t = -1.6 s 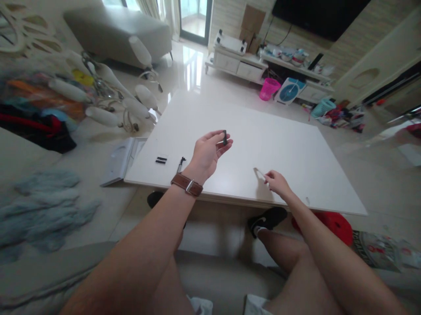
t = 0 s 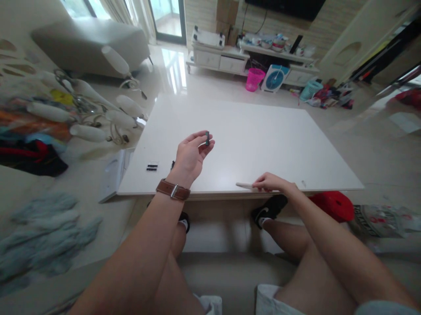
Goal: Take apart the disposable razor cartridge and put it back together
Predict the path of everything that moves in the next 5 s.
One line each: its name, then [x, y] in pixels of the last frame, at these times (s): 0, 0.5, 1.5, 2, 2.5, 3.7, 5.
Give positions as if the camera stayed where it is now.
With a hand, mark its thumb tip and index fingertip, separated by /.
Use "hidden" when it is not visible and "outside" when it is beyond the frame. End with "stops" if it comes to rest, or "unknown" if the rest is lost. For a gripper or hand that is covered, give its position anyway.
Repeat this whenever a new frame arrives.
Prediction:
beige toothbrush: [248, 186] [256, 179] [214, 177] [224, 158] [223, 148] [244, 155] [240, 158]
dark green razor cartridge: [208, 138] [212, 140] [200, 135] [185, 132] [172, 124] [235, 149] [230, 149]
left hand: [209, 136]/[206, 132] [212, 140]/[212, 135] [201, 134]/[199, 129] [186, 129]/[182, 124] [173, 125]/[166, 117] [240, 154]/[234, 143] [230, 154]/[225, 143]
right hand: [253, 186]/[257, 191] [260, 177]/[262, 182] [217, 177]/[219, 180] [227, 160]/[227, 166] [227, 153]/[226, 152] [250, 162]/[245, 164] [245, 164]/[241, 166]

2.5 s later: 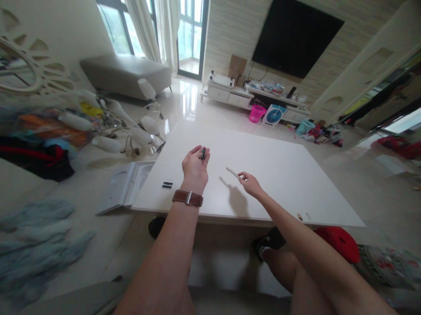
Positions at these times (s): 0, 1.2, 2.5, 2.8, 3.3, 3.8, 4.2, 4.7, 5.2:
beige toothbrush: [235, 174] [258, 184] [254, 186] [254, 186] [254, 186] [253, 187] [258, 184] [258, 183] [267, 177]
dark green razor cartridge: [203, 153] [252, 179] [247, 178] [247, 179] [246, 179] [247, 181] [249, 179] stops
left hand: [204, 154]/[200, 148] [256, 183]/[251, 174] [247, 183]/[243, 172] [247, 183]/[243, 172] [248, 183]/[244, 173] [248, 187]/[246, 176] [251, 182]/[245, 173] stops
right hand: [239, 179]/[237, 178] [264, 191]/[258, 193] [259, 193]/[254, 194] [259, 193]/[254, 194] [258, 193]/[254, 197] [257, 194]/[252, 195] [261, 192]/[258, 195] [264, 191]/[259, 193] [268, 187]/[262, 187]

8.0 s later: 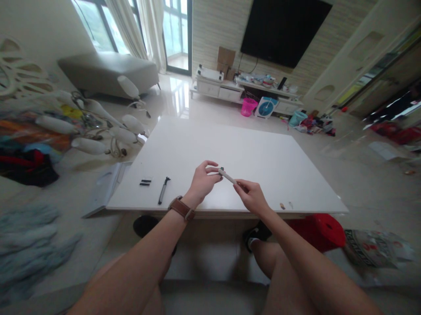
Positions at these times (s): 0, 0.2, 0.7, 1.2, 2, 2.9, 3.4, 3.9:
dark green razor cartridge: [222, 171] [221, 170] [222, 172] [219, 168] [223, 172] [218, 173] [209, 169] [210, 170]
left hand: [223, 176]/[218, 166] [224, 174]/[218, 166] [223, 176]/[219, 167] [220, 173]/[216, 165] [226, 176]/[220, 168] [219, 173]/[219, 167] [209, 167]/[210, 163] [210, 168]/[210, 163]

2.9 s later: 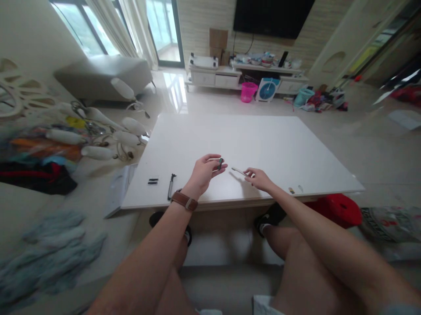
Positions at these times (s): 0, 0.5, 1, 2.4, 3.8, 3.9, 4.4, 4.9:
beige toothbrush: [241, 172] [237, 170] [234, 173] [238, 177] [242, 168] [246, 161] [238, 160] [240, 172]
dark green razor cartridge: [220, 164] [213, 160] [213, 161] [230, 169] [216, 160] [217, 160] [224, 165] [230, 170]
left hand: [221, 163]/[221, 158] [211, 158]/[211, 154] [211, 159]/[211, 155] [233, 171]/[233, 166] [219, 160]/[219, 157] [220, 160]/[219, 159] [223, 161]/[223, 163] [231, 169]/[230, 170]
right hand: [246, 178]/[243, 175] [241, 173]/[238, 172] [239, 178]/[235, 176] [237, 179]/[236, 180] [249, 171]/[246, 171] [251, 168]/[247, 165] [243, 165]/[242, 162] [234, 174]/[233, 174]

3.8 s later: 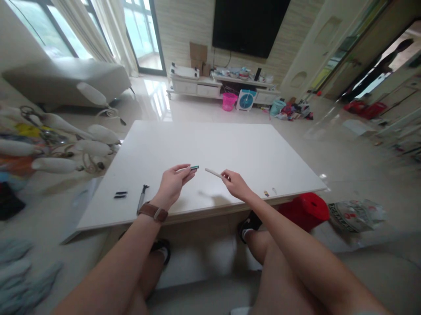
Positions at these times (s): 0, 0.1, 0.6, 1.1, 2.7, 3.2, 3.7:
beige toothbrush: [216, 174] [218, 168] [209, 167] [212, 179] [201, 177] [191, 185] [178, 191]
dark green razor cartridge: [194, 167] [195, 167] [202, 172] [209, 177] [241, 179] stops
left hand: [191, 167]/[191, 165] [191, 168]/[190, 167] [194, 169]/[194, 170] [202, 176]/[202, 177] [141, 178]/[140, 176] unknown
right hand: [223, 177]/[220, 177] [223, 174]/[220, 172] [214, 171]/[213, 169] [206, 181]/[205, 181] [208, 183]/[204, 180] [197, 191]/[193, 188] [177, 202]/[180, 194]

